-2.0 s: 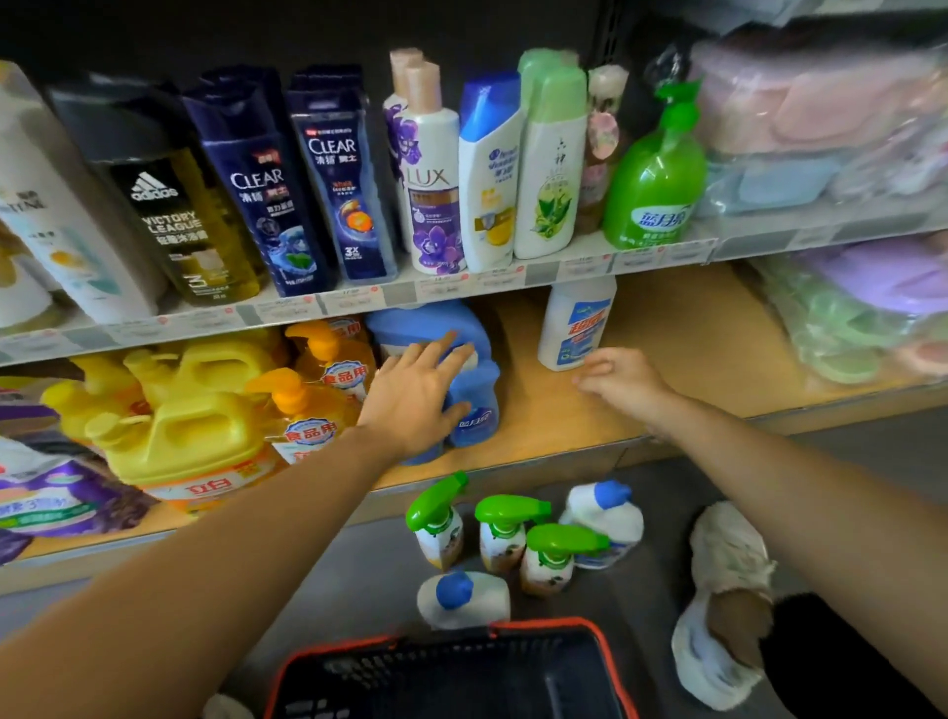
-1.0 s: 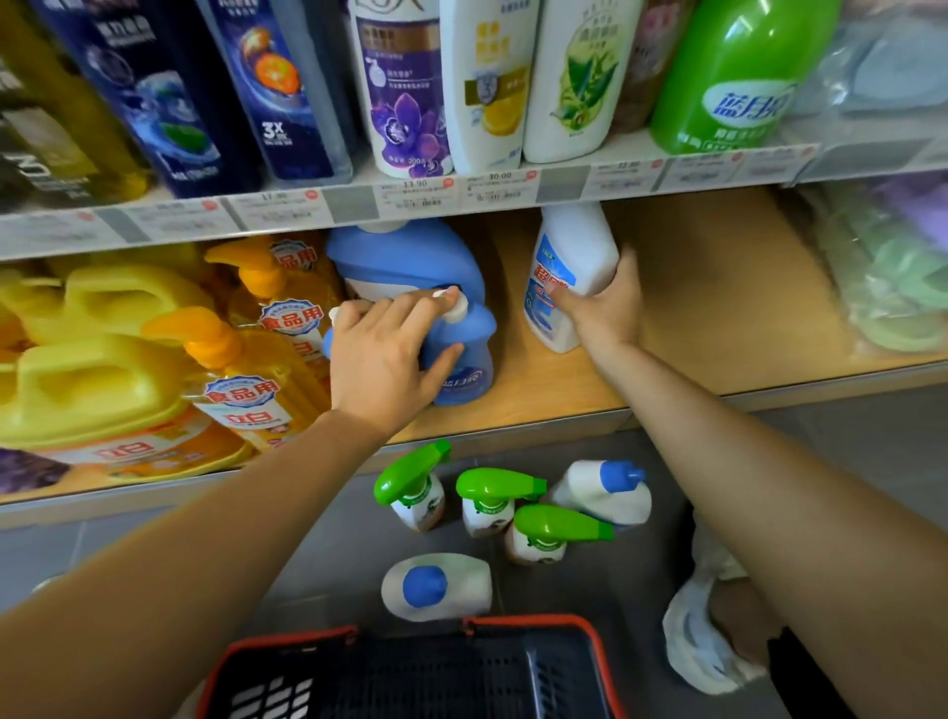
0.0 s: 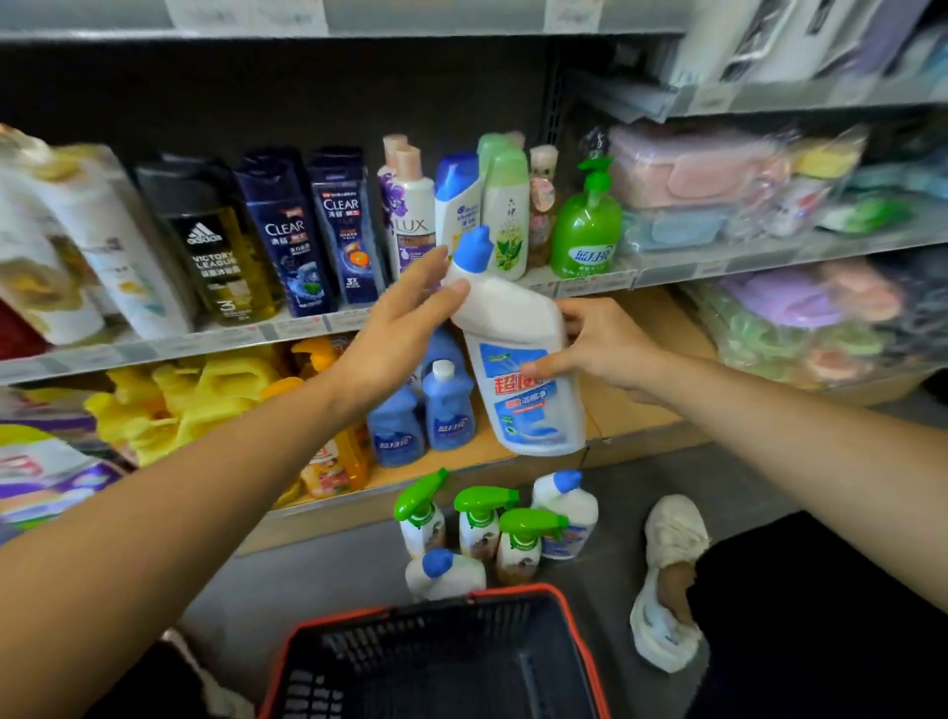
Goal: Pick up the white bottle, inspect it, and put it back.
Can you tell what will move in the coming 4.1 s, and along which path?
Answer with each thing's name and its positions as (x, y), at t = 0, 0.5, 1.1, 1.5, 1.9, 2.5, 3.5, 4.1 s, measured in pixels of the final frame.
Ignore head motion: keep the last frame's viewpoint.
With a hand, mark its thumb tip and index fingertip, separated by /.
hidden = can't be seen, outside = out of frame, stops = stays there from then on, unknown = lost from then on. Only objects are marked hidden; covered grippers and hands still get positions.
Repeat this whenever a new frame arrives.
white cleaner bottle with blue cap: (515, 356) (422, 389) (412, 426) (405, 432) (419, 424) (423, 421) (462, 357) (449, 444)
left hand: (458, 286)/(451, 250) (351, 255)/(394, 265) (365, 320)/(356, 306) (374, 323)/(369, 324) (372, 317)/(374, 320) (338, 288)/(371, 273) (450, 463)/(441, 410) (433, 479)/(438, 415)
right hand: (525, 380)/(525, 332) (439, 377)/(428, 345) (404, 420)/(415, 388) (426, 425)/(412, 385) (422, 423)/(421, 386) (428, 411)/(429, 377) (491, 315)/(480, 318) (476, 486)/(448, 410)

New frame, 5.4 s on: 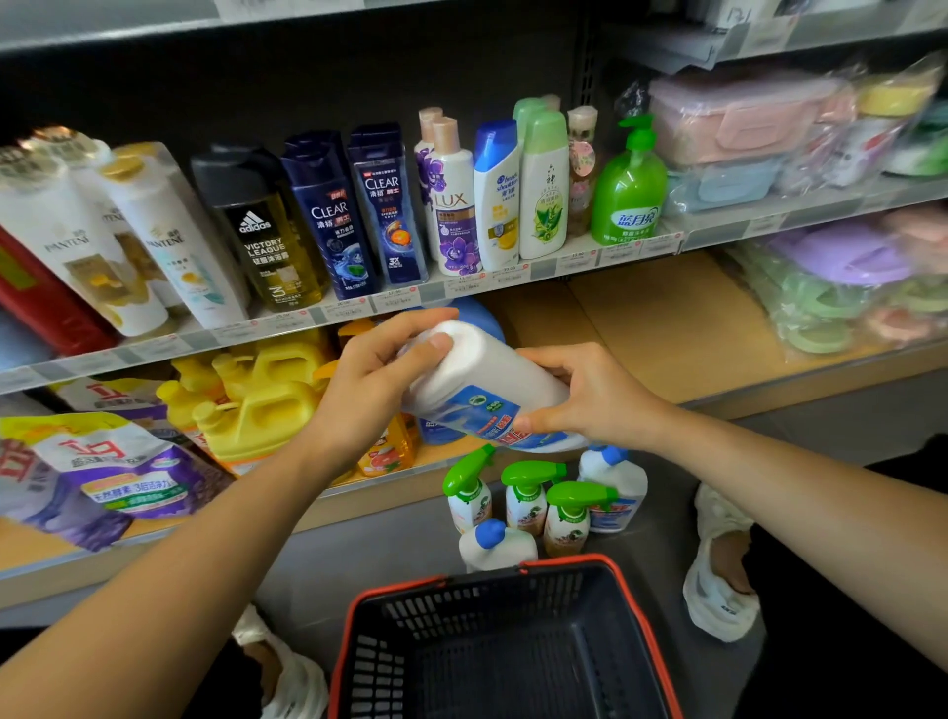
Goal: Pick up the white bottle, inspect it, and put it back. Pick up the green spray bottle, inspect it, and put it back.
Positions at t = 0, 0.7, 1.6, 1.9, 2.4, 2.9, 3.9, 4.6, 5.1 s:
white cleaner bottle with blue cap: (484, 388) (469, 383) (454, 388) (473, 392) (491, 412) (526, 366) (568, 331) (545, 399) (594, 346)
left hand: (443, 334)/(458, 315) (477, 401)/(459, 327) (484, 417)/(470, 340) (487, 408)/(473, 335) (446, 339)/(482, 332) (481, 479)/(488, 441) (480, 334)/(461, 314) (526, 376)/(524, 322) (488, 452)/(481, 437)
right hand: (515, 425)/(501, 364) (519, 369)/(497, 319) (501, 388)/(475, 368) (512, 398)/(505, 325) (527, 378)/(504, 319) (563, 310)/(557, 268) (639, 347)/(639, 347) (538, 423)/(524, 354) (590, 359)/(592, 314)

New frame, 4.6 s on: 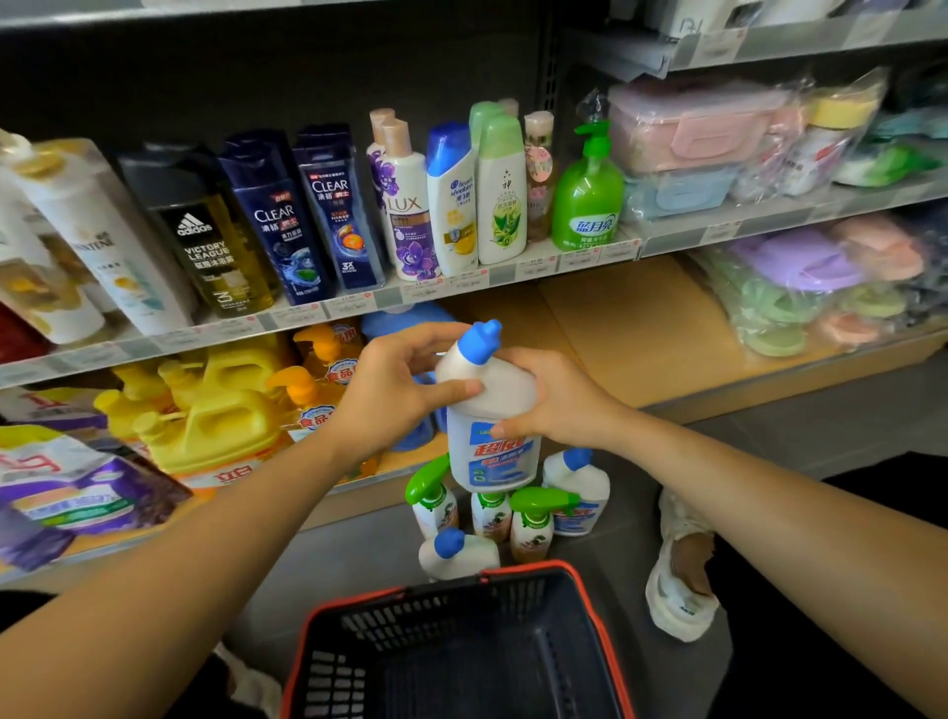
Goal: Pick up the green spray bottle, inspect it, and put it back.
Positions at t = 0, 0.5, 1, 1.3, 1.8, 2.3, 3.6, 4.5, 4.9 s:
white cleaner bottle with blue cap: (490, 411) (552, 353) (552, 345) (554, 333) (522, 306) stops
white cleaner bottle with blue cap: (458, 554) (458, 554) (464, 548) (462, 542) (441, 504) (504, 365) (563, 344) (543, 308) (543, 308)
white cleaner bottle with blue cap: (578, 491) (578, 491) (578, 491) (578, 491) (578, 491) (579, 485) (633, 373) (592, 341) (581, 333)
left hand: (476, 385)/(474, 331) (447, 460)/(441, 444) (449, 568)/(455, 540) (449, 555)/(453, 529) (432, 480)/(436, 457) (485, 346)/(485, 316) (555, 370)/(541, 344) (576, 392)/(552, 357) (569, 385)/(552, 351)
right hand: (491, 432)/(479, 361) (548, 365)/(551, 320) (551, 350)/(567, 324) (554, 333)/(581, 308) (549, 438)/(568, 444) (569, 469)/(584, 459) (628, 326)/(645, 338) (586, 330)/(595, 306) (589, 352)/(593, 319)

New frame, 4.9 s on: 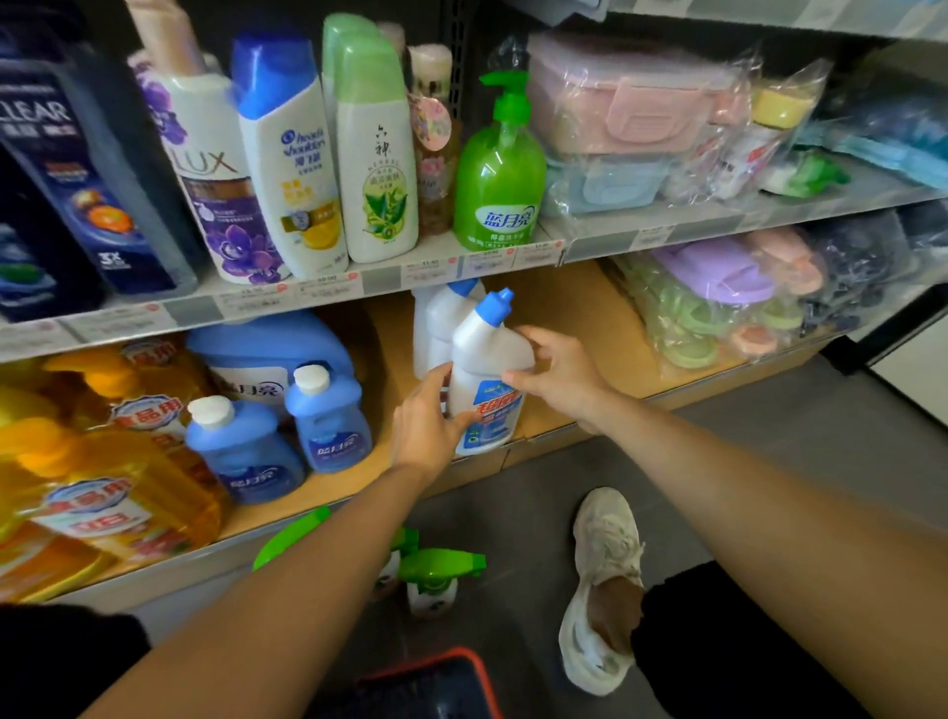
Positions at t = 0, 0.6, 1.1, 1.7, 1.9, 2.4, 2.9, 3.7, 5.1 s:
white cleaner bottle with blue cap: (487, 378) (458, 384) stops
spray bottle with green trigger: (432, 581) (432, 581) (433, 586) (451, 487) (406, 423) (386, 428) (391, 404) (353, 336) (353, 336)
spray bottle with green trigger: (293, 543) (293, 543) (296, 588) (259, 610) (255, 580) (205, 545) (235, 497) (283, 457) (419, 416)
spray bottle with green trigger: (391, 563) (391, 563) (391, 563) (391, 563) (391, 563) (391, 563) (391, 563) (391, 563) (363, 556)
left hand: (477, 415)/(457, 372) (399, 475)/(403, 445) (291, 583)/(285, 530) (285, 544)/(263, 530) (266, 526)/(249, 500) (221, 490)/(222, 447) (245, 447)/(243, 412) (286, 427)/(295, 392) (365, 547)/(371, 514)
right hand: (501, 378)/(505, 336) (480, 491)/(490, 465) (437, 594)/(425, 544) (445, 447)/(465, 434) (414, 379)/(452, 366) (397, 373)/(366, 370) (387, 365)/(389, 342) (315, 422)/(314, 391) (415, 383)/(415, 351)

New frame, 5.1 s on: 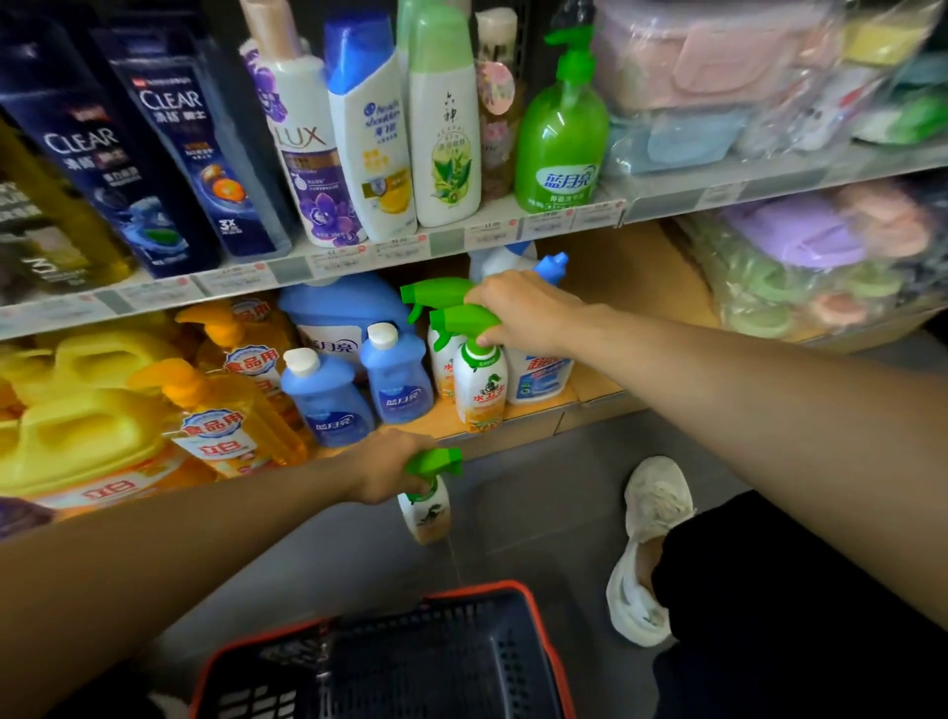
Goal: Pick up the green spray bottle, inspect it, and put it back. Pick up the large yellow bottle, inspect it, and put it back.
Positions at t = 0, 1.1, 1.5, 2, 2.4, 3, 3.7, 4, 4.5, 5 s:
spray bottle with green trigger: (478, 371) (450, 308) (450, 308) (450, 308) (450, 308) (450, 308) (450, 308) (450, 308) (450, 308) hidden
spray bottle with green trigger: (427, 497) (398, 441) (453, 393) (477, 386) (468, 364) (458, 369) (461, 335) stops
large yellow detergent jug: (81, 452) (81, 452) (81, 452) (81, 452) (81, 452) (81, 452) (81, 452) (77, 485) outside outside
left hand: (429, 487)/(434, 460) (402, 398)/(388, 396) (429, 346)/(450, 357) (342, 377)/(353, 340) (311, 396)/(328, 350) (222, 395)/(235, 369) (72, 451)/(58, 395) (74, 468)/(71, 437) outside outside
right hand: (476, 340)/(476, 311) (440, 404)/(433, 363) (421, 417)/(450, 377) (467, 367)/(461, 328) (467, 335)/(457, 293) (410, 332)/(408, 305) (191, 421)/(138, 357) (193, 409)/(142, 353) (186, 430)/(170, 349) (217, 468)/(195, 405)

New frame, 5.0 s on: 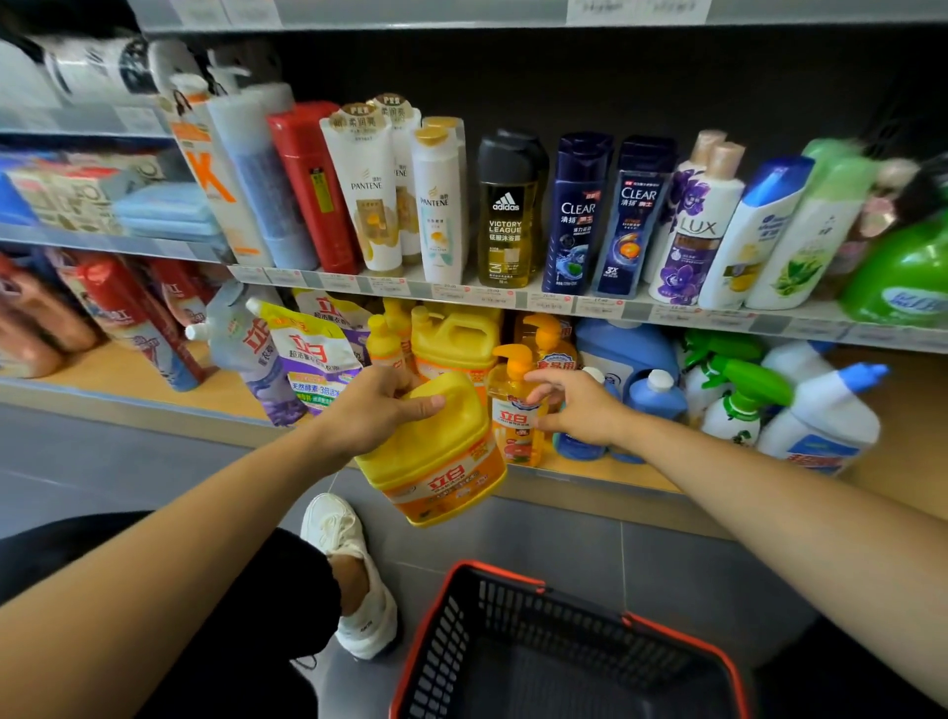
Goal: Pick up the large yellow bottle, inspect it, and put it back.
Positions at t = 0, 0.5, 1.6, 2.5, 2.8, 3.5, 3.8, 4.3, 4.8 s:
large yellow detergent jug: (432, 451) (493, 441) (582, 457) (618, 471) (616, 461) (604, 459) (602, 469) (606, 479) (623, 475)
left hand: (445, 392)/(441, 397) (482, 385)/(488, 389) (553, 370)/(549, 369) (564, 434)/(589, 402) (558, 395)/(579, 369) (569, 390)/(557, 342) (574, 387)/(588, 361) (563, 379)/(586, 353) (591, 401)/(593, 364)
right hand: (533, 428)/(526, 380) (495, 462)/(497, 359) (598, 459)/(610, 374) (614, 419)/(604, 399) (642, 403)/(628, 378) (618, 401)/(617, 381) (635, 403)/(625, 384) (653, 404)/(634, 386) (641, 405)/(640, 385)

